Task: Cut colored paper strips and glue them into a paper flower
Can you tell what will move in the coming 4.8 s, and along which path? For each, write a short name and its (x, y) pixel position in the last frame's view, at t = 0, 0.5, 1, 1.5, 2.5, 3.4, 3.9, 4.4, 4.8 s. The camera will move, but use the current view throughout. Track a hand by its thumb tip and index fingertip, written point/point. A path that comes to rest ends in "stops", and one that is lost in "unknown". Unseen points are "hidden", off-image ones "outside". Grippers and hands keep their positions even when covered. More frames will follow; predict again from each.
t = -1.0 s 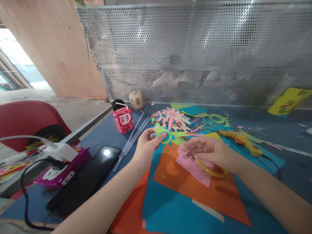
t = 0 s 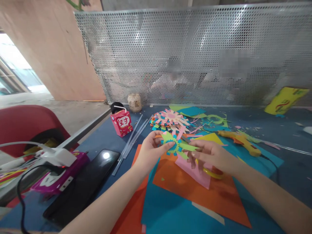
green and blue paper flower: (174, 146) (175, 146) (177, 153) (180, 155) (180, 152) (179, 149) stops
yellow hot glue gun: (240, 140) (240, 140) (244, 123) (248, 110) (230, 131) (233, 130) (236, 130) (236, 130) (232, 131)
left hand: (178, 142)/(165, 136) (177, 145)/(166, 136) (177, 154)/(179, 151) (177, 155)/(178, 154) (174, 167)/(179, 172) (173, 163)/(174, 170) (172, 162)/(175, 168) (169, 160)/(173, 163) (172, 159)/(176, 162)
right hand: (188, 153)/(184, 152) (198, 136)/(197, 139) unknown

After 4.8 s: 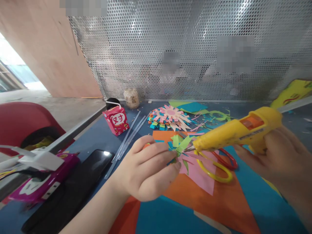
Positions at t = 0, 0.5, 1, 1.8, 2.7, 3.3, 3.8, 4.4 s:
green and blue paper flower: (178, 151) (178, 150) (176, 148) (175, 145) (180, 149) (177, 144) (175, 142) (179, 151)
left hand: (172, 166)/(175, 168) (171, 164)/(177, 166) (170, 161)/(175, 162) (166, 158)/(172, 160) (168, 156)/(173, 161) (174, 144)/(156, 139) (174, 142)/(154, 137) (180, 148)/(162, 142)
right hand: (234, 144)/(256, 152) (234, 144)/(250, 149) (237, 144)/(250, 147) (233, 139)/(240, 133) (237, 127)/(246, 130) (202, 158)/(201, 147) (205, 161)/(203, 147) (206, 163)/(200, 146)

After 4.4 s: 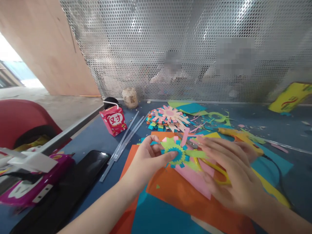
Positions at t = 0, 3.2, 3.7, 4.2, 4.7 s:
green and blue paper flower: (177, 154) (182, 164) (184, 160) (187, 164) (184, 162)
left hand: (179, 151)/(160, 144) (180, 166)/(172, 163) (186, 163)/(169, 149) (187, 166)/(172, 153) (185, 162)/(171, 153)

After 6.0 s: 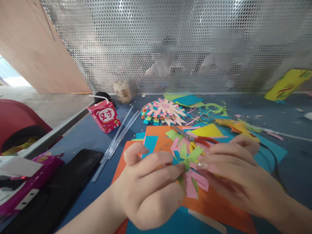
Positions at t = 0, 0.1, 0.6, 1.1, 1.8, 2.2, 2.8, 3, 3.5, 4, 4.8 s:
green and blue paper flower: (186, 163) (186, 163) (186, 163) (181, 166) (180, 161) (176, 156) (180, 159) (179, 157) (184, 159) (183, 158) (189, 167)
left hand: (170, 189)/(179, 190) (171, 189)/(179, 189) (167, 184)/(177, 189) (173, 167)/(174, 168) (187, 161)/(168, 144) (184, 155)/(166, 142) (184, 161)/(168, 144) (180, 158)/(170, 146) (164, 169)/(182, 175) (166, 164)/(179, 169) (173, 166)/(181, 175)
right hand: (205, 172)/(197, 171) (205, 172)/(197, 170) (206, 170)/(195, 169) (204, 162)/(197, 159) (193, 150)/(191, 139) (197, 145)/(193, 138) (194, 150)/(193, 140) (195, 149)/(193, 138) (199, 167)/(196, 164) (205, 161)/(200, 146) (208, 158)/(204, 135)

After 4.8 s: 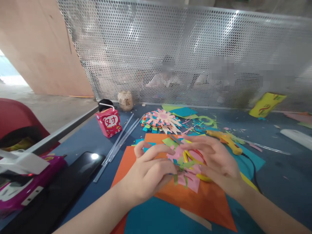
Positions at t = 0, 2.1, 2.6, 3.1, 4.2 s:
green and blue paper flower: (182, 168) (153, 135) (143, 128) (146, 133) (146, 131)
left hand: (169, 167)/(175, 174) (152, 131)/(140, 128) (141, 125)/(129, 124) (146, 128)/(133, 125) (143, 127)/(132, 125)

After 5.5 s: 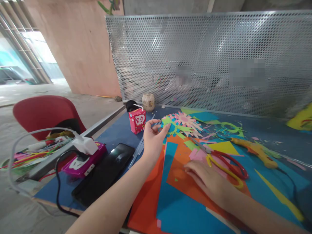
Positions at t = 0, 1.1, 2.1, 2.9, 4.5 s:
green and blue paper flower: (173, 127) (171, 127) (174, 131) (179, 137) (181, 140)
left hand: (170, 123)/(159, 122) (171, 123)/(159, 122) (175, 127)/(163, 125) (178, 132)/(168, 134) (176, 136)/(170, 134)
right hand: (193, 171)/(184, 171) (203, 161)/(204, 159) (192, 159)/(182, 160) (194, 175)/(177, 168) unknown

